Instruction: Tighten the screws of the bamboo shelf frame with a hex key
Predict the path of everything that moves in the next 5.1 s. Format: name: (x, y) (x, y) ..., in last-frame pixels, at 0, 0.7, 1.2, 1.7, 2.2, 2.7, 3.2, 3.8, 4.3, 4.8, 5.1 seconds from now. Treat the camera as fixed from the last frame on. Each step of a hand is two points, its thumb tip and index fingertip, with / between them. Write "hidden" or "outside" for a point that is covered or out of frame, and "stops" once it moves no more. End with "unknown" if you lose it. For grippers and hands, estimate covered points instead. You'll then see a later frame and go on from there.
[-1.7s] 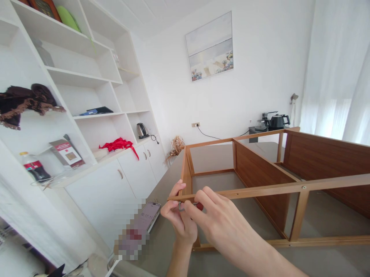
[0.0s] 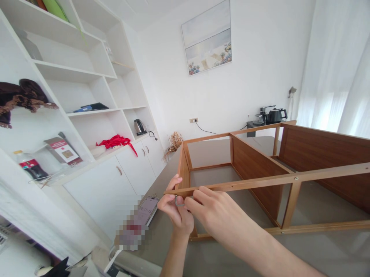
right hand: (196, 208)/(193, 213) (197, 210)/(196, 216) (198, 205)/(196, 214) (194, 207)/(192, 213) (197, 207)/(192, 211) (194, 206)/(193, 213) (189, 203)/(192, 214) (198, 213)/(194, 221) (199, 206)/(197, 216) (199, 205)/(198, 215) (197, 212)/(196, 221)

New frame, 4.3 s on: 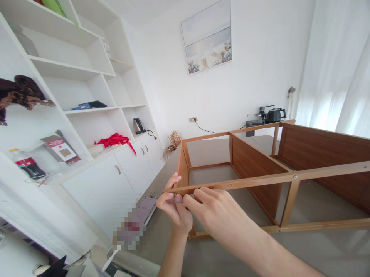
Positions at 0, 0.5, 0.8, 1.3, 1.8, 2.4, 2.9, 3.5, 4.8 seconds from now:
right hand: (198, 204)/(196, 214) (198, 203)/(196, 213) (196, 209)/(194, 219) (199, 210)/(195, 221) (198, 206)/(195, 215) (195, 203)/(195, 212) (195, 202)/(194, 213) (194, 206)/(193, 213) (192, 214)/(191, 219)

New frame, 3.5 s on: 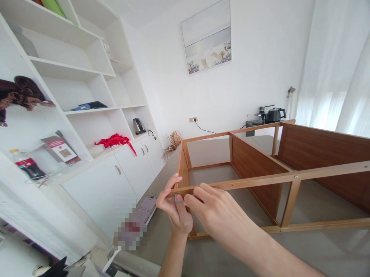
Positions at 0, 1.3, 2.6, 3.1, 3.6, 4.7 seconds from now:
hex key with red handle: (182, 201) (180, 207) (183, 203) (177, 218) (176, 215) (181, 205)
right hand: (195, 206)/(194, 213) (193, 215)/(192, 220) (198, 211)/(195, 219) (186, 217)/(183, 216) (189, 219)/(184, 216) (192, 211)/(196, 220)

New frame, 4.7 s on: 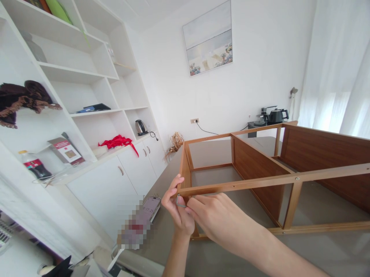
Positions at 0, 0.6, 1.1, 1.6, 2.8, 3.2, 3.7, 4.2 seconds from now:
left hand: (179, 200)/(176, 192) (179, 198)/(176, 192) (180, 196)/(176, 192) (181, 196)/(176, 192) (186, 197)/(176, 192) (183, 196)/(175, 193) stops
right hand: (194, 211)/(198, 221) (199, 210)/(201, 219) (195, 203)/(200, 213) (196, 204)/(200, 214) (189, 200)/(193, 213) (191, 205)/(198, 219) (196, 206)/(199, 217) (195, 207)/(198, 216)

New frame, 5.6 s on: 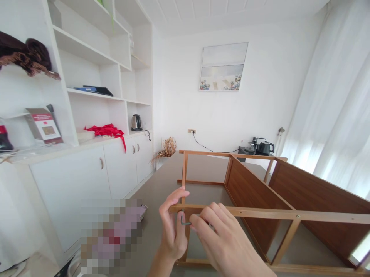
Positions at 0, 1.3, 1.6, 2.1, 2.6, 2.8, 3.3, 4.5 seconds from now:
left hand: (180, 214)/(178, 202) (174, 208)/(184, 201) (174, 210)/(183, 202) (185, 211)/(184, 201) (185, 212)/(180, 200) (187, 210)/(180, 201) (186, 210)/(179, 202) (187, 214)/(179, 202)
right hand: (200, 223)/(195, 227) (204, 219)/(195, 224) (204, 218)/(198, 226) (201, 218)/(192, 220) (201, 218)/(193, 222) (200, 220)/(193, 225) stops

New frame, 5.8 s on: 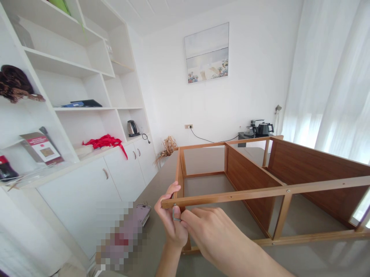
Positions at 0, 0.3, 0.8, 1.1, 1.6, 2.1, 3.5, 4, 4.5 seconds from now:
hex key with red handle: (180, 220) (180, 215) (180, 213) (181, 211) (179, 216) (183, 216) (184, 212) (184, 210) (179, 215)
right hand: (195, 224)/(191, 234) (197, 221)/(192, 227) (194, 217)/(192, 226) (196, 216)/(192, 227) (197, 226)/(191, 231) (202, 222)/(195, 231) (202, 216)/(190, 221) (202, 213)/(191, 221) (194, 226)/(189, 232)

